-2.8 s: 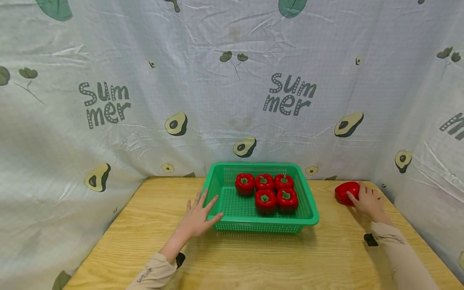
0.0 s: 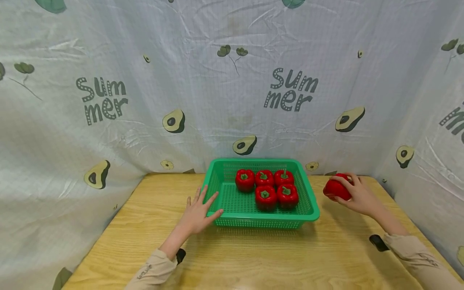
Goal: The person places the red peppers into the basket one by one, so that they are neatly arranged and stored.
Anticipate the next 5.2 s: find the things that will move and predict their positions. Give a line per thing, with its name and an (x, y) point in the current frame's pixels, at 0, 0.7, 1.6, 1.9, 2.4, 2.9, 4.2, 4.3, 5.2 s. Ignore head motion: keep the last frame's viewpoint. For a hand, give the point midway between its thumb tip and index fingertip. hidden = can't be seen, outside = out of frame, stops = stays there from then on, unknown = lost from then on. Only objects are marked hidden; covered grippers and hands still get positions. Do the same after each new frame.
red bell pepper: (338, 188) (325, 182) (280, 186) (266, 187) (248, 187) (245, 191) (245, 201) stops
right hand: (331, 189) (317, 185) (269, 187) (256, 186) (239, 185) (236, 190) (238, 203) stops

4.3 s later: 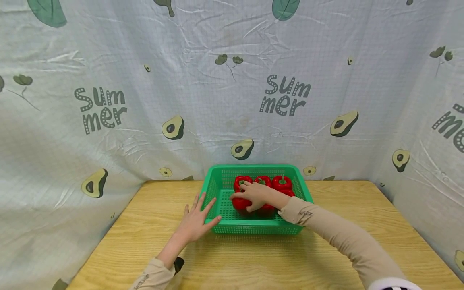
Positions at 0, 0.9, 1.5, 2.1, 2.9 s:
right hand: (235, 203) (235, 204) (235, 201) (241, 193) (279, 197)

